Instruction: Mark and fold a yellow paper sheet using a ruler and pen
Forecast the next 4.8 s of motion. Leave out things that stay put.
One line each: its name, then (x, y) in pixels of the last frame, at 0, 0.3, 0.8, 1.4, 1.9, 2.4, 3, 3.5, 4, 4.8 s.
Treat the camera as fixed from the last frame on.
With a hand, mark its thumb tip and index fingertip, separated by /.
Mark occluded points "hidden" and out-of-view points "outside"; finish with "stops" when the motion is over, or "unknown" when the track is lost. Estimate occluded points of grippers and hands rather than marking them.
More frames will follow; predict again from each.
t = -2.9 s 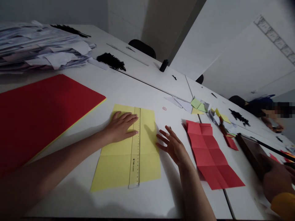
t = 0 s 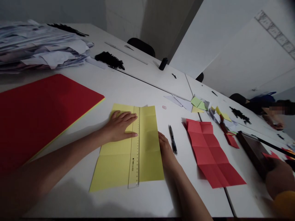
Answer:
creased yellow paper sheet: (130, 146) (131, 145) (133, 143) (129, 146) (126, 146) (123, 148) (123, 147) (123, 146) (130, 146) (122, 148)
clear plastic ruler: (135, 145) (136, 144) (137, 142) (136, 146) (136, 145) (131, 150) (134, 147) (137, 145) (136, 146) hidden
right hand: (152, 143)/(144, 137) (152, 144)/(144, 138) (154, 144)/(147, 137) (149, 143)/(145, 131) (143, 138)/(138, 126) (144, 135)/(138, 125) (148, 159)/(139, 150) (151, 199)/(140, 186) (149, 147)/(143, 136) (143, 125)/(140, 118)

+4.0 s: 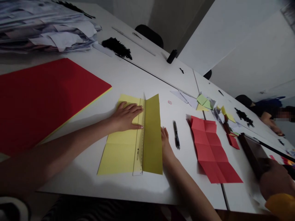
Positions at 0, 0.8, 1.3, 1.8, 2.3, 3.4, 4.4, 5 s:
creased yellow paper sheet: (135, 136) (126, 137) (126, 138) (128, 138) (126, 137) (126, 137) stops
left hand: (143, 127)/(144, 110) (139, 126)/(144, 113) (135, 122)/(143, 115) (142, 127)/(143, 112) (135, 122)/(142, 114) (141, 126)/(143, 112) (136, 120)/(142, 112) (138, 123)/(143, 112)
right hand: (153, 139)/(147, 128) (148, 117)/(145, 110) (149, 109)/(145, 105) (147, 115)/(145, 107) (149, 109)/(145, 106) (151, 117)/(145, 110) (152, 147)/(145, 139) (152, 166)/(145, 156)

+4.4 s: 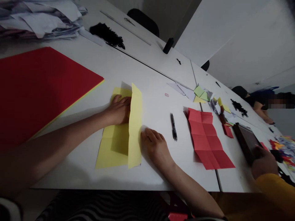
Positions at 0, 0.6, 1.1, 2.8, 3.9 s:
creased yellow paper sheet: (123, 129) (123, 129) (123, 129) hidden (142, 131)
right hand: (148, 140)/(141, 133) (150, 158)/(142, 149) (149, 143)/(141, 136) (155, 161)/(147, 151) (162, 120)/(160, 118)

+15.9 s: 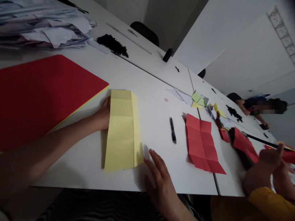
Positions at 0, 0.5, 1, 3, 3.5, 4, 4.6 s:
creased yellow paper sheet: (137, 125) (147, 120) (149, 112) (204, 143) stops
clear plastic ruler: hidden (126, 130) (121, 113) (122, 108) (122, 108) (122, 108) (127, 112)
right hand: (149, 176)/(144, 162) (171, 133)/(169, 134) (175, 126)/(173, 126) (161, 120)/(158, 115) (158, 121)/(155, 117) (155, 123)/(150, 119) (127, 143)/(122, 134)

